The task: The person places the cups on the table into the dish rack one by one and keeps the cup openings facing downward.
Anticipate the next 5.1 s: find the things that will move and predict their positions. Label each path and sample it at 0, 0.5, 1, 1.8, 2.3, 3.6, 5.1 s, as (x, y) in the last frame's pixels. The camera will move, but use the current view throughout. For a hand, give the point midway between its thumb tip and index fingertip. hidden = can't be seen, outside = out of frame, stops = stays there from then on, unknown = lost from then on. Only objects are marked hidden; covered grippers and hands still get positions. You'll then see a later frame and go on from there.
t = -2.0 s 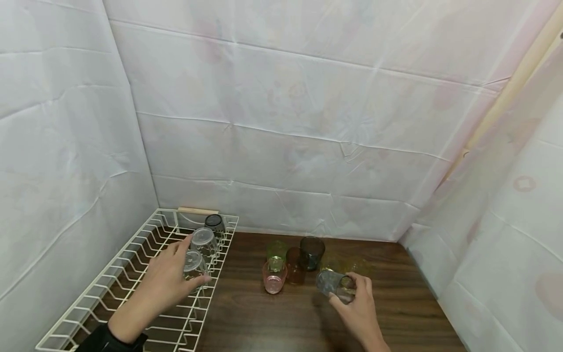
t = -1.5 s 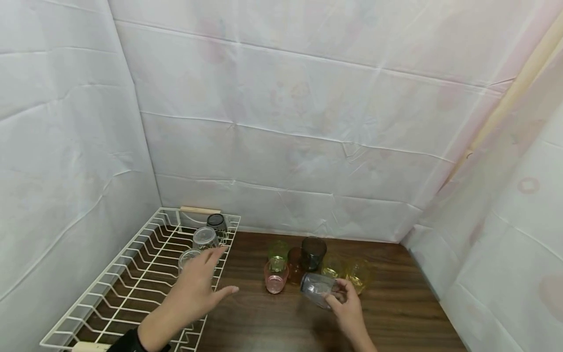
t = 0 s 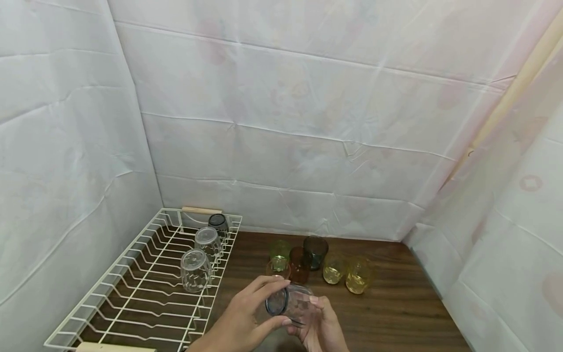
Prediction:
blue-gray glass cup: (289, 303) (282, 300) (231, 286) (171, 292) (187, 298) stops
left hand: (289, 302) (282, 297) (227, 281) (171, 282) (185, 283) (189, 286) (172, 302)
right hand: (296, 298) (293, 294) (301, 288) (342, 281) (354, 283) (341, 283) (271, 270)

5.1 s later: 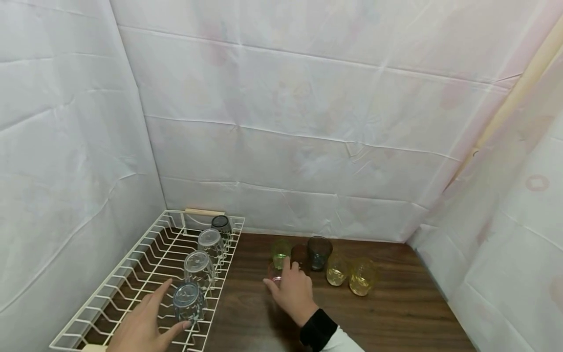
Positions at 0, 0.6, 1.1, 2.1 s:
pink glass cup: (276, 275) (278, 279) (279, 280) (293, 253)
left hand: (175, 304) (173, 305) (176, 302) (210, 281)
right hand: (274, 272) (278, 282) (278, 280) (304, 252)

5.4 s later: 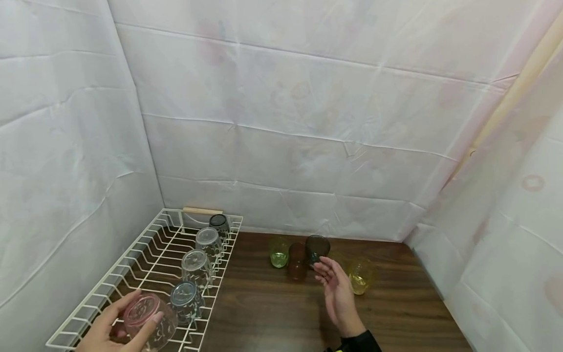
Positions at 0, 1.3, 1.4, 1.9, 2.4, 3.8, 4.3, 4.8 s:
pink glass cup: (150, 320) (167, 326) (167, 329) (171, 332) hidden (167, 328) stops
large yellow glass cup: (360, 277) (360, 277) (360, 277) (360, 277) (360, 277) (363, 272) (359, 253) (349, 240)
left hand: (142, 304) (164, 315) (167, 319) (169, 324) unknown
right hand: (326, 260) (342, 266) (341, 267) (347, 267) (349, 267) (366, 272) (362, 254) (355, 242)

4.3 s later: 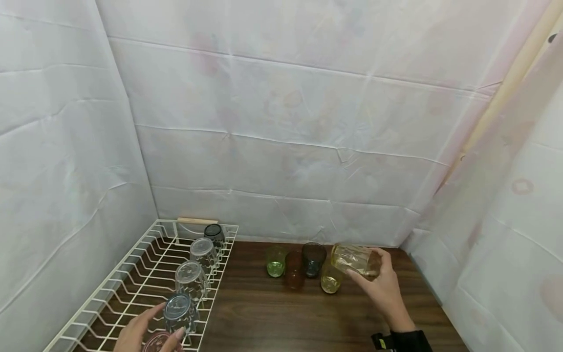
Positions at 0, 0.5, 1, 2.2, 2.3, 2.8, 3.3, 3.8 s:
large yellow glass cup: (355, 260) (343, 247) (337, 252) (314, 261) (311, 263) (307, 267) (296, 267) (283, 265)
left hand: (168, 321) (178, 325) (187, 325) (297, 256) (303, 256) (308, 259) (301, 259) (288, 257)
right hand: (359, 261) (351, 249) (345, 251) (321, 261) (317, 264) (310, 272) (303, 273) (296, 270)

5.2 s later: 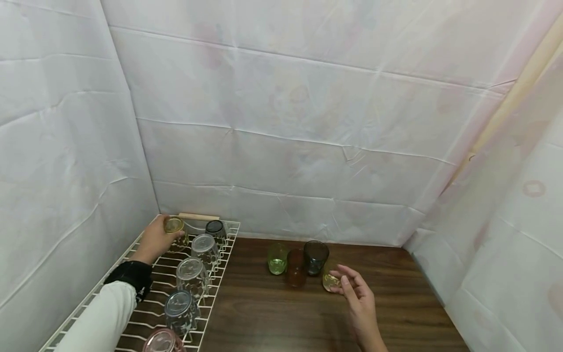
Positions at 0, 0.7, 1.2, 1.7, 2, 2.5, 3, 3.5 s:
left hand: (171, 226) (170, 224) (172, 223) (172, 224) (172, 224) (171, 225) (170, 225) (174, 242)

